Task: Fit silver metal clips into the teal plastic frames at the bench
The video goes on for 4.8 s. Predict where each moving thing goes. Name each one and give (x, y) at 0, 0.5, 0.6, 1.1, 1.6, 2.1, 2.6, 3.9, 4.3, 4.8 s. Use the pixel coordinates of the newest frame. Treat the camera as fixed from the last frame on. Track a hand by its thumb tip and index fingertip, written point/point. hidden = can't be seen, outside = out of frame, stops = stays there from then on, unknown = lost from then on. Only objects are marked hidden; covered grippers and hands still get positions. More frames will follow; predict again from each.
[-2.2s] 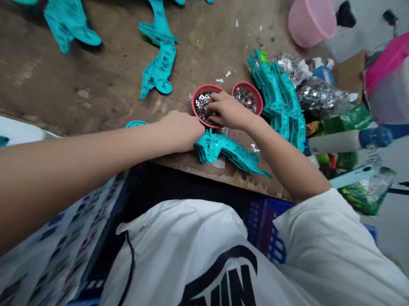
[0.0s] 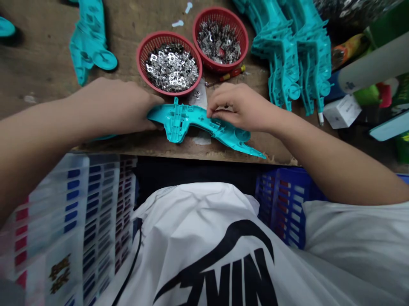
teal plastic frame: (176, 121) (177, 119) (177, 119) (177, 120) (178, 120) (178, 121) (179, 120) (183, 119) stops
left hand: (154, 125)/(155, 107) (155, 125)/(154, 108) (155, 125)/(154, 108) (156, 126)/(158, 109) (156, 125)/(158, 107) (157, 126)/(154, 111) (158, 127)/(153, 110) (166, 122)/(164, 112) (160, 121)/(158, 113) (160, 120)/(159, 113)
right hand: (205, 121)/(209, 119) (205, 122)/(211, 118) (206, 121)/(211, 117) (209, 116)/(212, 110) (206, 118)/(211, 117) (233, 85)/(225, 85) (210, 97)/(207, 94) (205, 116)/(206, 121) (206, 128)/(210, 124) (206, 120)/(208, 122)

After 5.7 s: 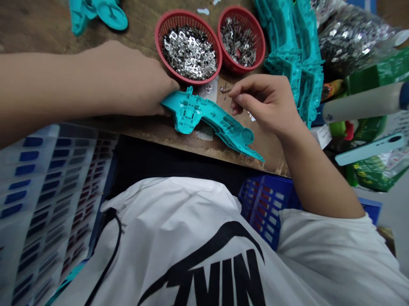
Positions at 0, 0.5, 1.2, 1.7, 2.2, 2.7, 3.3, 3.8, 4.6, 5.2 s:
red and yellow screwdriver: (243, 86) (243, 86) (243, 86) (243, 86) (243, 86) (243, 86) (245, 96) (232, 125) (230, 124) (250, 113)
small silver metal clip: (231, 97) (227, 104) (221, 118) hidden hidden hidden hidden hidden hidden hidden
right hand: (220, 94)/(224, 96) (222, 106)/(225, 106) (219, 116)/(214, 124) (223, 124)/(221, 96) (219, 140)/(220, 123) (228, 113)/(226, 104) (255, 108)/(243, 101) (230, 130)/(229, 126) (227, 133)/(226, 130) (243, 113)/(244, 110)

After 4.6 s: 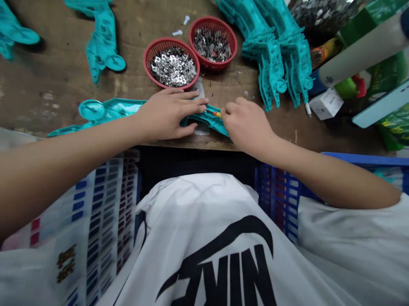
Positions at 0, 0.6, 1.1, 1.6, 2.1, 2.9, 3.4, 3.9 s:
teal plastic frame: (178, 115) (178, 113) (178, 113) (179, 112) (179, 111) (176, 112) (180, 120) (155, 118)
red and yellow screwdriver: (219, 114) (231, 97) (245, 70) (224, 94) (235, 84) (250, 87) stops
left hand: (194, 127)/(209, 113) (193, 124)/(208, 91) (192, 125)/(211, 105) (190, 127)/(207, 115) (193, 123)/(206, 109) (179, 109)/(174, 89) (169, 133)/(173, 112) (140, 126)/(151, 119)
right hand: (220, 124)/(221, 122) (229, 101)/(230, 98) (232, 91)/(237, 77) (215, 105)/(209, 93) (224, 98)/(216, 84) (216, 130)/(201, 96) (200, 132)/(174, 117) unknown

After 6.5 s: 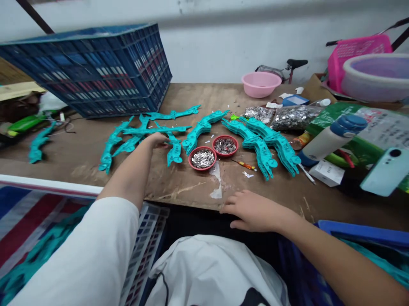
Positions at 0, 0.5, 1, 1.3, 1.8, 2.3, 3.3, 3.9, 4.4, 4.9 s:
teal plastic frame: (170, 139) (131, 134) (100, 119) (215, 171) (219, 194) (214, 185) hidden (206, 185) stops
small metal spring clip: hidden hidden hidden hidden hidden hidden hidden (230, 149) (228, 172) (230, 181)
left hand: (177, 137)/(173, 139) (120, 118)/(112, 122) (71, 100)/(57, 114) (207, 196)/(202, 178) (217, 218)/(228, 211) (198, 195)/(202, 200) unknown
right hand: (231, 226)/(220, 215) (230, 229)/(219, 218) (202, 218)/(201, 192) (201, 186)/(215, 160) (232, 194)/(230, 184) (230, 144)/(228, 145) (228, 145)/(229, 145) (222, 151)/(228, 150) (225, 175)/(221, 172) (232, 183)/(225, 184)

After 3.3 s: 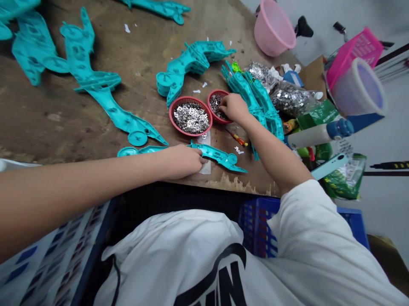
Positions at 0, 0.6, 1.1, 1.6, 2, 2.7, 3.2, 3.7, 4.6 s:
small metal spring clip: hidden (239, 120) (226, 148) (222, 157) (223, 154) (221, 155) (220, 157) (218, 158) hidden
small silver metal clip: hidden hidden hidden hidden hidden (192, 126) (196, 122) (188, 118) (214, 139)
right hand: (221, 108)/(220, 108) (230, 120)/(233, 119) (224, 152)/(217, 145) (223, 159)/(215, 159) (223, 156)/(217, 154) (221, 157)/(216, 155) (216, 160)/(215, 155) (214, 160)/(214, 158) (210, 152)/(205, 139)

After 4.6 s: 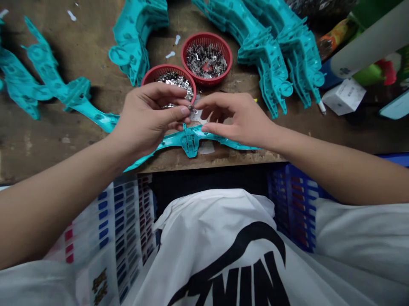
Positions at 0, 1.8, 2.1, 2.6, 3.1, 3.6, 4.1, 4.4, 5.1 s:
teal plastic frame: (189, 140) (181, 148) (184, 146) stops
red and yellow screwdriver: hidden (231, 95) (234, 95) (217, 134) (218, 136) (213, 136) (223, 113) (217, 121) (219, 118)
small silver metal clip: (192, 110) (203, 135) (205, 135) (201, 134) hidden hidden hidden hidden hidden
left hand: (199, 114)/(185, 97) (198, 146)/(200, 146) (198, 143)/(202, 144) (194, 143)/(199, 133) (196, 143)/(201, 136) (198, 136)/(201, 137) (198, 140)/(206, 135) (196, 139)/(200, 137) (194, 139)/(200, 135)
right hand: (199, 128)/(191, 114) (234, 102)/(229, 98) (244, 100)/(240, 96) (226, 134)/(220, 134) (220, 139)/(219, 136) (218, 139)/(217, 144) (218, 119)/(211, 108) (211, 127)/(206, 117) (214, 125)/(209, 114)

